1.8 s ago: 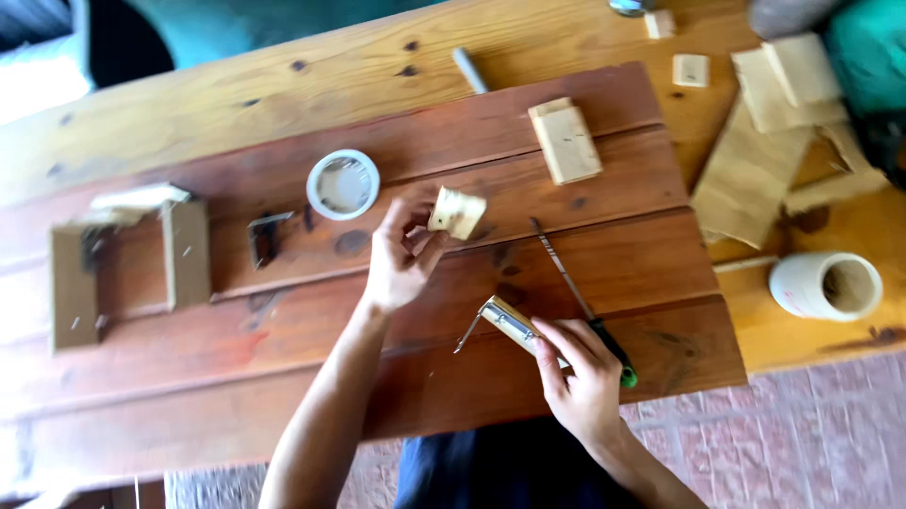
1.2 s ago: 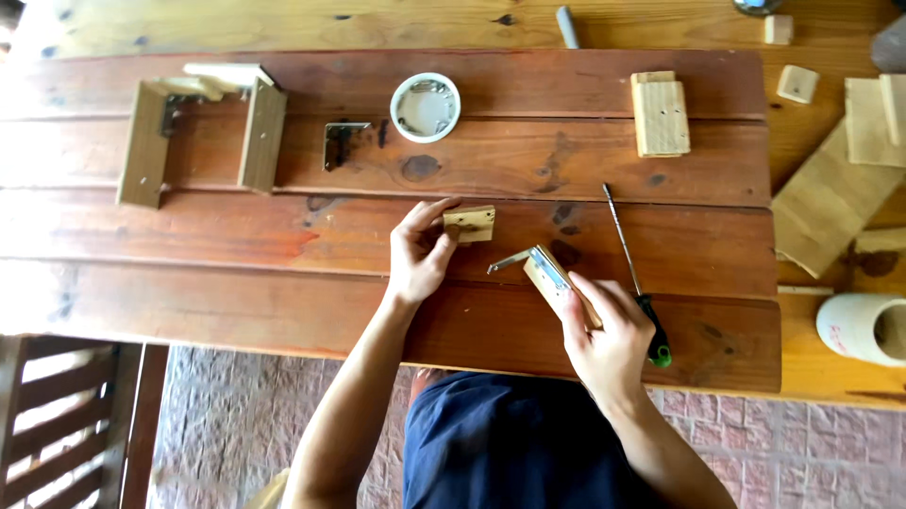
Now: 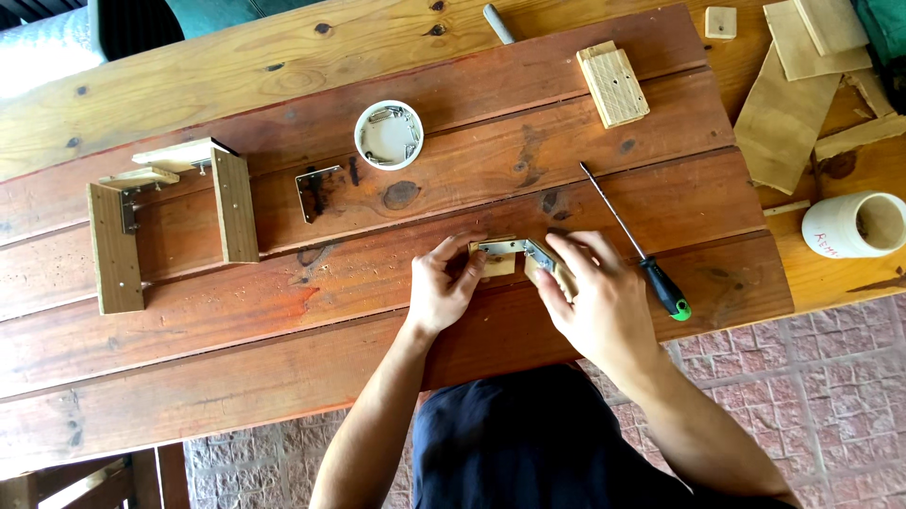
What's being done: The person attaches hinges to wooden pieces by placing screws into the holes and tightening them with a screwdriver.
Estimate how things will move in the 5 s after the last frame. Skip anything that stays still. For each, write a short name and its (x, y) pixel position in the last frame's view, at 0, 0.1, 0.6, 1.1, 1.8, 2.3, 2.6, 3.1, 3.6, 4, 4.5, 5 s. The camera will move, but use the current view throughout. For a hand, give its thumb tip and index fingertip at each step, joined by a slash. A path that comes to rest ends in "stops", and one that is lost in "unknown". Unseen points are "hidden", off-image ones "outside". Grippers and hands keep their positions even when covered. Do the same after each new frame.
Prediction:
small square wooden piece: (494, 260) (493, 261) (494, 270) (491, 272) (489, 269) (485, 265) (483, 263) (481, 261) stops
left hand: (480, 255)/(487, 239) (478, 255)/(485, 239) (478, 257)/(485, 246) (471, 260)/(479, 245) (470, 260)/(475, 245) (467, 256)/(473, 242) (465, 256)/(470, 241) (460, 251)/(464, 236) stops
right hand: (539, 273)/(544, 245) (538, 277)/(539, 248) (564, 262)/(542, 247) (560, 258)/(534, 248) (554, 255)/(528, 251) (542, 254)/(526, 251) (557, 250)/(549, 225) (508, 176)/(499, 171) (404, 136)/(419, 149) (407, 134)/(417, 141) (402, 139)/(408, 150) (514, 234)/(491, 219)

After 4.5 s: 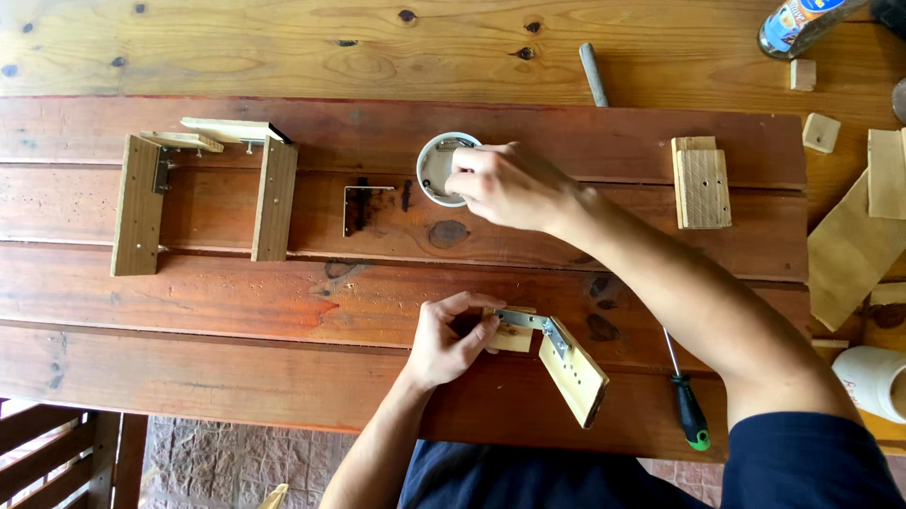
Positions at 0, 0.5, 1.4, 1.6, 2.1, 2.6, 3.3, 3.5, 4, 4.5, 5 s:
small square wooden piece: (512, 332) (510, 330) (506, 345) (505, 345) (507, 341) (505, 340) (508, 349) (505, 354) (507, 363) (520, 362) (533, 342)
wooden plank with metal bracket: (573, 370) (573, 366) (571, 374) (573, 377) (574, 372) (566, 362) (565, 380) (568, 389) (560, 398) (578, 386) (589, 354)
screwdriver with black and green handle: (672, 358) (672, 358) (672, 358) (672, 358) (672, 358) (672, 358) (672, 358) (672, 358) (672, 358) (672, 358) (717, 400)
small metal screw: hidden (550, 327) (527, 338) (528, 341) (525, 334) (525, 325) (528, 339) (526, 345) (528, 354) (548, 352) (554, 326)
left hand: (491, 319)/(502, 305) (496, 315)/(504, 308) (492, 328)/(507, 315) (493, 328)/(506, 314) (493, 324)/(506, 311) (492, 322)/(502, 310) (497, 333)/(508, 319) (495, 334)/(506, 323) (521, 353)/(524, 337) (537, 346)/(539, 334) (540, 325)/(541, 320)
right hand: (467, 186)/(471, 198) (561, 332)/(541, 307) (532, 339)/(526, 333) (531, 342)/(527, 335) (527, 337)/(532, 334) (580, 314)/(555, 303) (515, 377)/(534, 335) (516, 385)/(533, 343) (515, 389)/(531, 348) (534, 392)/(562, 328) (687, 400)/(717, 392)

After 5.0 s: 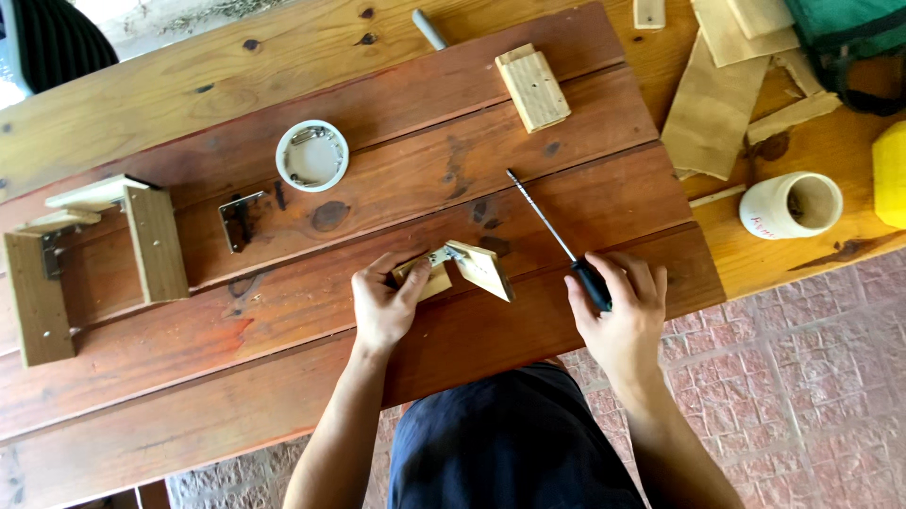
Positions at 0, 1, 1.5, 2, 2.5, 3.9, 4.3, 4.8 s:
small square wooden piece: (426, 277) (400, 244) (400, 242) (400, 242) (401, 241) (401, 246) stops
wooden plank with metal bracket: (480, 269) (463, 235) (462, 231) (461, 237) (465, 237) (468, 242) (467, 238) (468, 246)
screwdriver with black and green handle: (569, 253) (500, 325) (479, 320) (472, 317) (480, 320) (493, 302) (489, 312) (494, 318)
small metal screw: (439, 256) (415, 236) (413, 234) (416, 236) stops
left hand: (425, 259)/(427, 255) (407, 244)/(397, 228) (405, 242)/(396, 223) (406, 244)/(399, 225) (411, 245)/(401, 226) stops
right hand: (570, 272)/(586, 253) (535, 336)/(527, 313) (519, 328)/(507, 311) (505, 338)/(504, 312) (501, 345)/(508, 325) (529, 320)/(527, 297) (528, 317)/(511, 295) (527, 335)/(523, 312)

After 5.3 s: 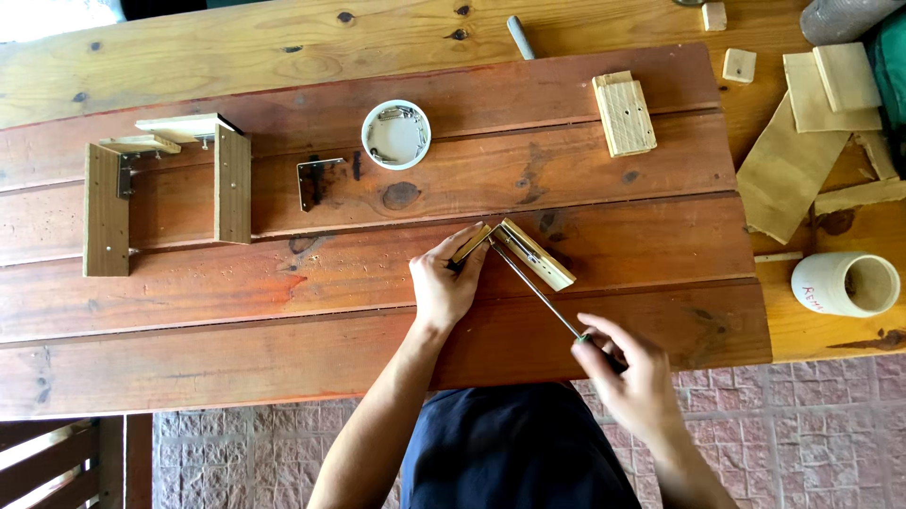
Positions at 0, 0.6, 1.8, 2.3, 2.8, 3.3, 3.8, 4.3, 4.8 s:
right hand: (579, 349)/(579, 320) (585, 347)/(575, 325) (583, 344)/(572, 334) (582, 341)/(570, 326) (584, 342)/(569, 338) (585, 346)/(571, 357) (582, 347)/(586, 322) (571, 358)/(591, 346) (578, 349)/(596, 341)

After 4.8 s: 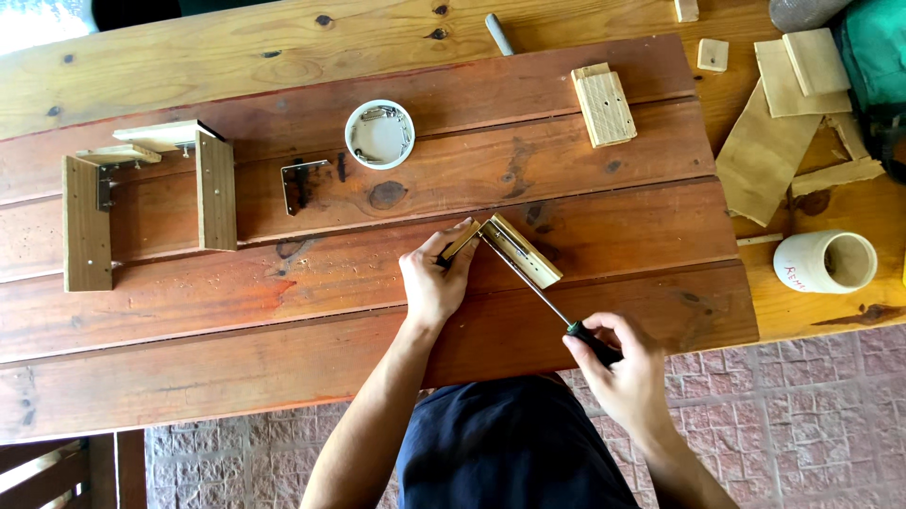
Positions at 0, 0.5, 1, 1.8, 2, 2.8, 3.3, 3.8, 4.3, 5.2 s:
screwdriver with black and green handle: (563, 318) (557, 316) (555, 318) (557, 319) (543, 324) (551, 323) (552, 322) (547, 322) (541, 319) (539, 316)
right hand: (570, 339)/(586, 330) (561, 342)/(569, 319) (561, 343)/(564, 321) (560, 341)/(573, 322) (554, 336)/(537, 340) (551, 343)/(561, 337) (557, 344)/(558, 322) (555, 338)/(547, 331) (546, 345)/(546, 324) (550, 340)/(546, 321)

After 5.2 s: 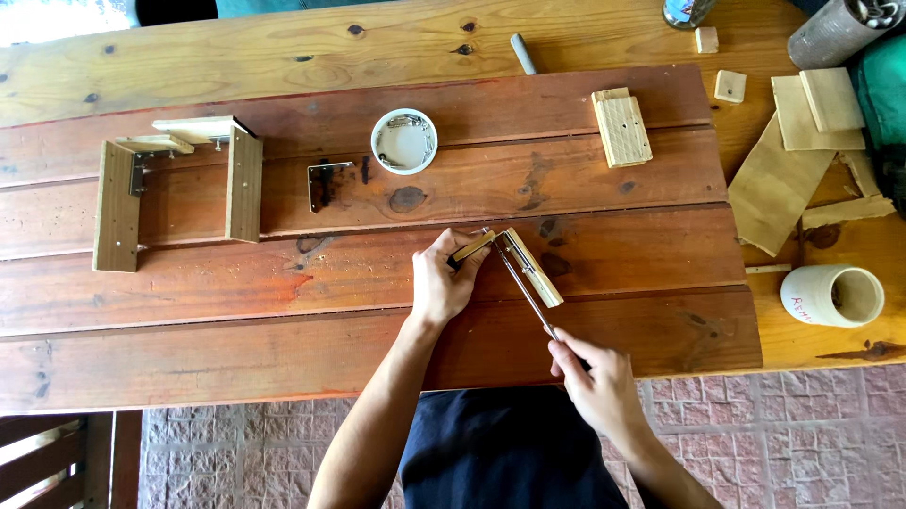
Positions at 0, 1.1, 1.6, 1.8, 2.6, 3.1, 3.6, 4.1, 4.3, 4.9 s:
wooden plank with metal bracket: (532, 267) (527, 269) (531, 267) (532, 272) (520, 269) (513, 263) (520, 264) (525, 270) (525, 269) (532, 260)
screwdriver with black and green handle: (546, 324) (633, 297) (621, 296) stops
small metal screw: hidden hidden hidden hidden hidden hidden (417, 138) (508, 315) (504, 317) (474, 271)
left hand: (486, 248)/(482, 243) (491, 245)/(479, 235) (490, 247)/(477, 240) (492, 250)/(477, 241) (480, 256)/(463, 220) (474, 245)/(462, 220) (475, 264)/(460, 223) (465, 262)/(468, 243) (465, 259)/(464, 237) (462, 264)/(460, 238)
right hand: (555, 348)/(552, 330) (624, 311)/(633, 294) (622, 318)/(642, 285) (586, 312)/(590, 283) (422, 147)/(418, 150) (416, 159)/(426, 154) (419, 145)/(421, 137) (514, 328)/(509, 321) (509, 326)/(506, 323) (479, 276)/(476, 278)

